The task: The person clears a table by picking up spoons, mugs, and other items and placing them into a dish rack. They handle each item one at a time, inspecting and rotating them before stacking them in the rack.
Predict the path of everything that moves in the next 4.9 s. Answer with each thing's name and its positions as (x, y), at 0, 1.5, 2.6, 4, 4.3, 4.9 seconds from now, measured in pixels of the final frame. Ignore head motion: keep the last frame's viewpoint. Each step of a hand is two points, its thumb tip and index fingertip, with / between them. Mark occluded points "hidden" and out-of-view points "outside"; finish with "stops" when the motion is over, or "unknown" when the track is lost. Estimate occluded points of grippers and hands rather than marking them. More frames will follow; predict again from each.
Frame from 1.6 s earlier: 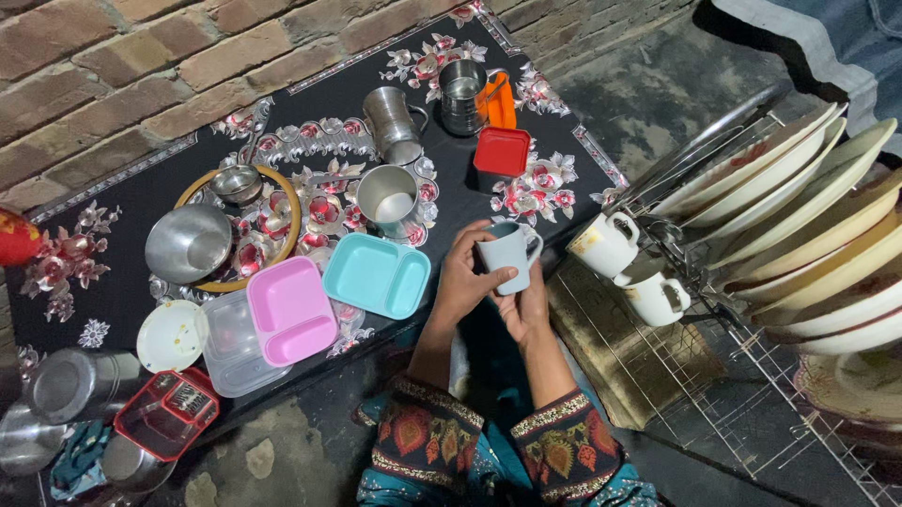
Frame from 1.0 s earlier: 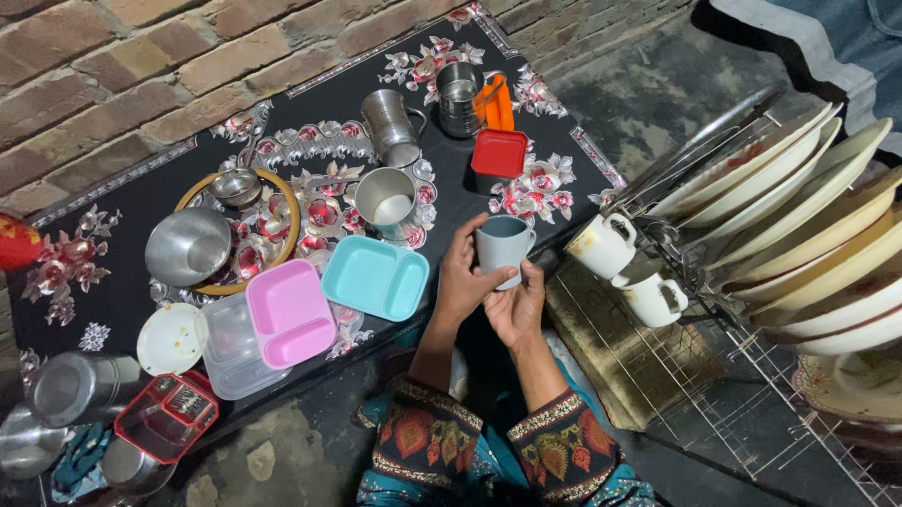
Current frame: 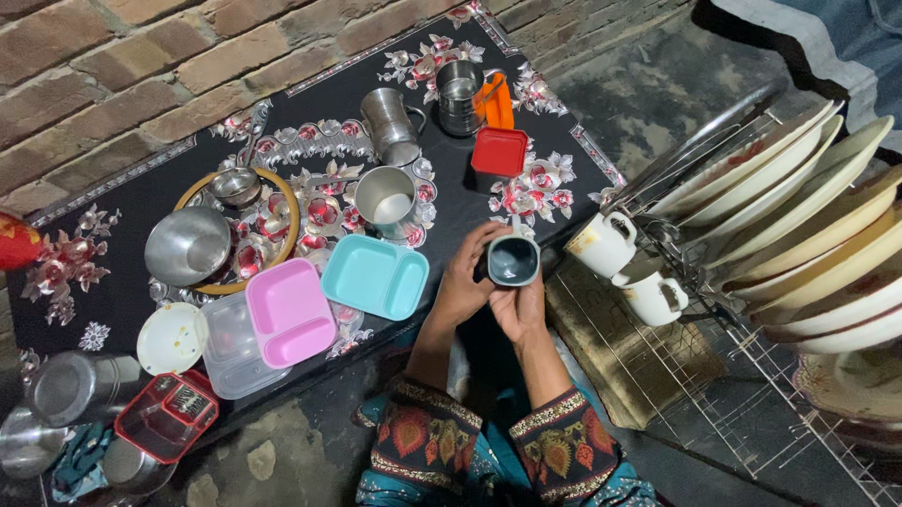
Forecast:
left hand: (509, 275)/(499, 222) (519, 271)/(516, 265) (515, 283)/(519, 269) (501, 277)/(507, 273) (509, 275)/(509, 266) (504, 271)/(506, 257)
right hand: (531, 253)/(508, 244) (540, 262)/(532, 231) (546, 245)/(523, 235) (539, 245)/(517, 237) (532, 253)/(526, 232) (547, 244)/(517, 235)

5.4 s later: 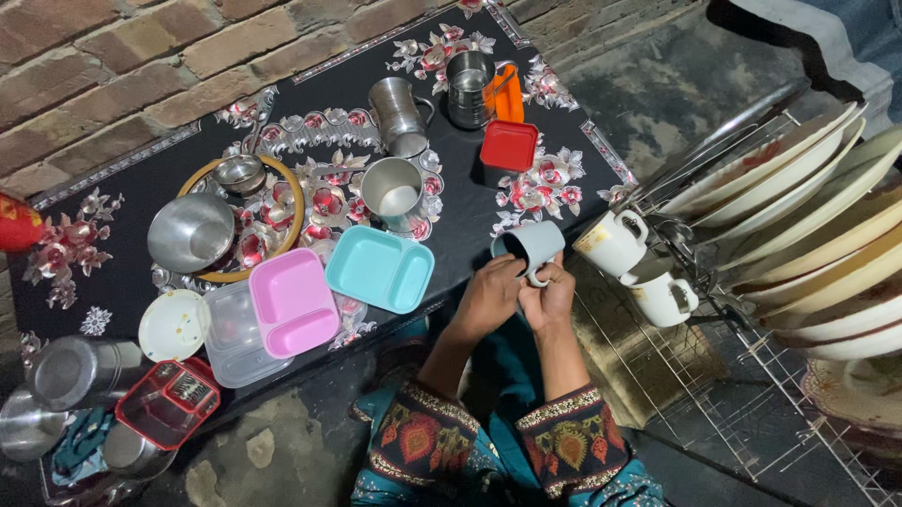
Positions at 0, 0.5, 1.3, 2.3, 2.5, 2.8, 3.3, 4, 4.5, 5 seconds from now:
light gray mug: (531, 246) (512, 242) (498, 242) (525, 255) (517, 258) (504, 263) (520, 255) (514, 260) (506, 261) (493, 256)
left hand: (522, 278)/(525, 263) (508, 255)/(517, 237) (488, 274)/(502, 254) (496, 252)/(502, 229) (486, 246)/(486, 238) (472, 244)/(477, 259) (514, 268)/(507, 260) (494, 247)/(485, 232) (474, 234)/(487, 231) (473, 236)/(470, 244)
right hand: (538, 276)/(543, 234) (515, 274)/(533, 222) (491, 270)/(519, 221) (527, 255)/(517, 241) (503, 264)/(517, 233) (486, 279)/(514, 231) (541, 245)/(522, 230) (542, 243)/(505, 238) (534, 250)/(513, 248) (527, 241)/(494, 244)

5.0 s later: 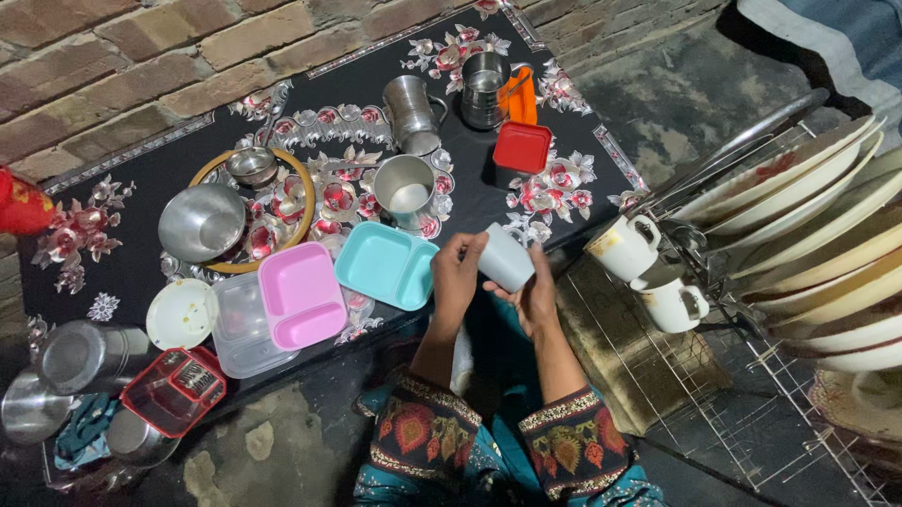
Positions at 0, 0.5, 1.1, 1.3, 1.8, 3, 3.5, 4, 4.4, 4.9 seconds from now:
light gray mug: (503, 258) (482, 253) (482, 247) (482, 246) (519, 242) (522, 258) (514, 259) (510, 258) (515, 259) (508, 257)
left hand: (485, 237)/(481, 244) (447, 227)/(460, 236) (444, 226)/(460, 230) (443, 226)/(458, 228) (491, 254)/(492, 233) (508, 284)/(509, 280) (507, 275)/(518, 266) (497, 256)/(508, 255) (521, 279)/(524, 277) (497, 251)/(501, 256)
right hand: (539, 243)/(504, 245) (493, 268)/(499, 235) (509, 260)/(497, 238) (502, 268)/(496, 239) (539, 262)/(547, 228) (554, 254)/(537, 238) (527, 280)/(541, 239) (522, 278)/(530, 237) (547, 246)/(533, 234) (507, 280)/(524, 244)

